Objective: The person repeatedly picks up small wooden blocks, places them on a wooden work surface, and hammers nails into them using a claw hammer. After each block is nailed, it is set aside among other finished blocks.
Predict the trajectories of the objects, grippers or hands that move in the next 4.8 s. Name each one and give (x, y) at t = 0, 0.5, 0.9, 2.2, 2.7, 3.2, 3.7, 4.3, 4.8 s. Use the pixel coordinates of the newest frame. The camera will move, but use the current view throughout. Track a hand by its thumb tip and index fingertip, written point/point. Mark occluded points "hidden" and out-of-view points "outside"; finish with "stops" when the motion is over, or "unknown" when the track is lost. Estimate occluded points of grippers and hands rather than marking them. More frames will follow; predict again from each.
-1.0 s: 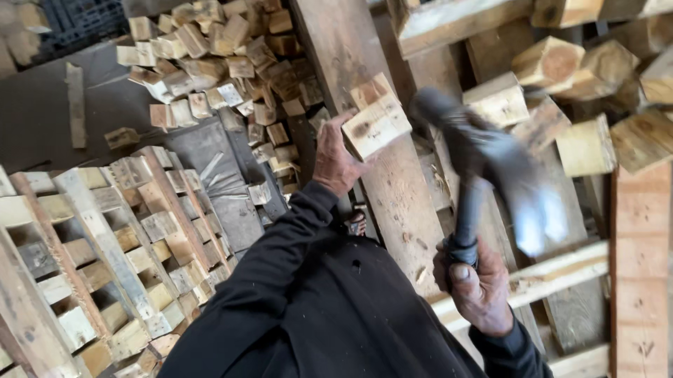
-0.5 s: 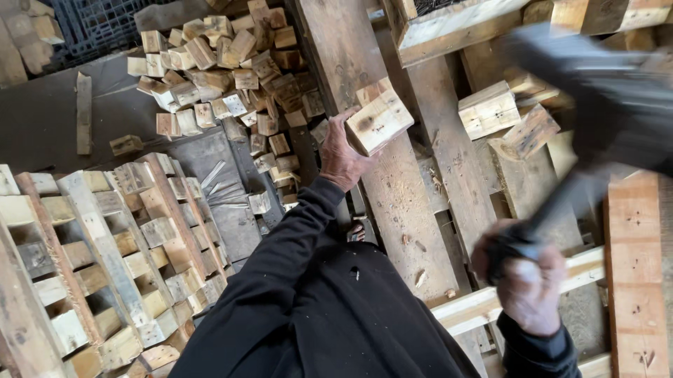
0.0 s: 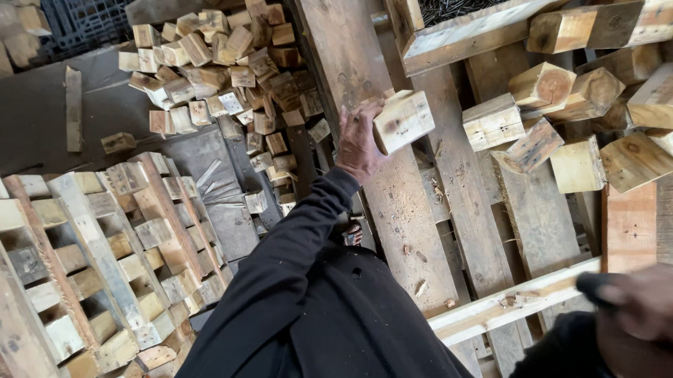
claw hammer with black grip: (605, 291) (587, 238) (429, 189) (502, 260) (490, 252) (493, 246) (437, 245) (436, 234) (472, 243)
pale wooden block: (403, 122) (396, 128) (391, 131) (385, 113) (382, 153) (385, 173) (402, 174) stops
left hand: (403, 146)/(382, 102) (388, 153)/(369, 113) (391, 152)/(369, 114) (393, 112)/(363, 65) (379, 179)/(362, 144) (356, 142)/(346, 140) (404, 198)/(377, 153) (407, 199)/(377, 157) (408, 202)/(385, 163)
right hand: outside/(623, 282) (512, 273)/(483, 263) (432, 230)/(422, 232) (490, 293)/(506, 306) (475, 286)/(494, 301) (480, 281)/(497, 292) (423, 297)/(419, 290) (436, 290)/(428, 297) (474, 304)/(458, 304)

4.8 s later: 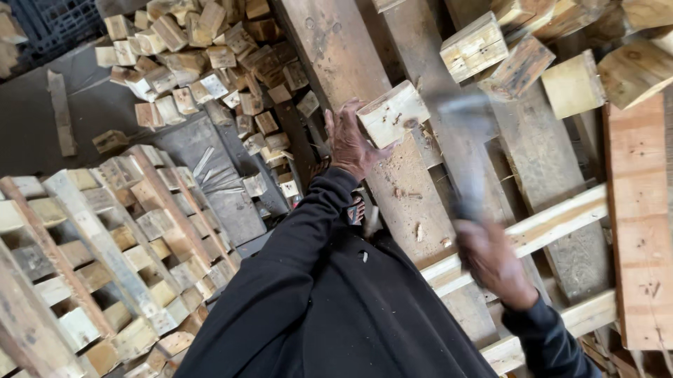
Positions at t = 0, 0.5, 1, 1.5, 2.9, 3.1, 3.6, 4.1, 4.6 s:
claw hammer with black grip: (468, 168) (483, 184) (585, 226) (638, 248) (560, 197) (598, 197) (517, 257) stops
pale wooden block: (393, 114) (401, 117) (403, 116) (406, 115) (431, 128) (462, 168) (424, 230) (413, 237) (488, 322)
wooden block with reddish-brown grain: (388, 135) (388, 135) (388, 135) (388, 135) (388, 135) (388, 135) (405, 153) (385, 159) (397, 189)
left hand: (400, 144)/(369, 103) (405, 149)/(375, 105) (404, 144)/(375, 104) (403, 149)/(378, 105) (420, 163)/(409, 112) (448, 193)/(451, 142) (377, 182)/(409, 133) (352, 169)/(393, 145) (360, 200)/(402, 173)
right hand: (474, 226)/(458, 232) (463, 213)/(459, 213) (479, 211)/(469, 215) (571, 229)/(525, 224) (531, 234)/(533, 232) (569, 226)/(598, 228) (422, 249)/(444, 209) (403, 259)/(432, 223) (438, 304)/(511, 337)

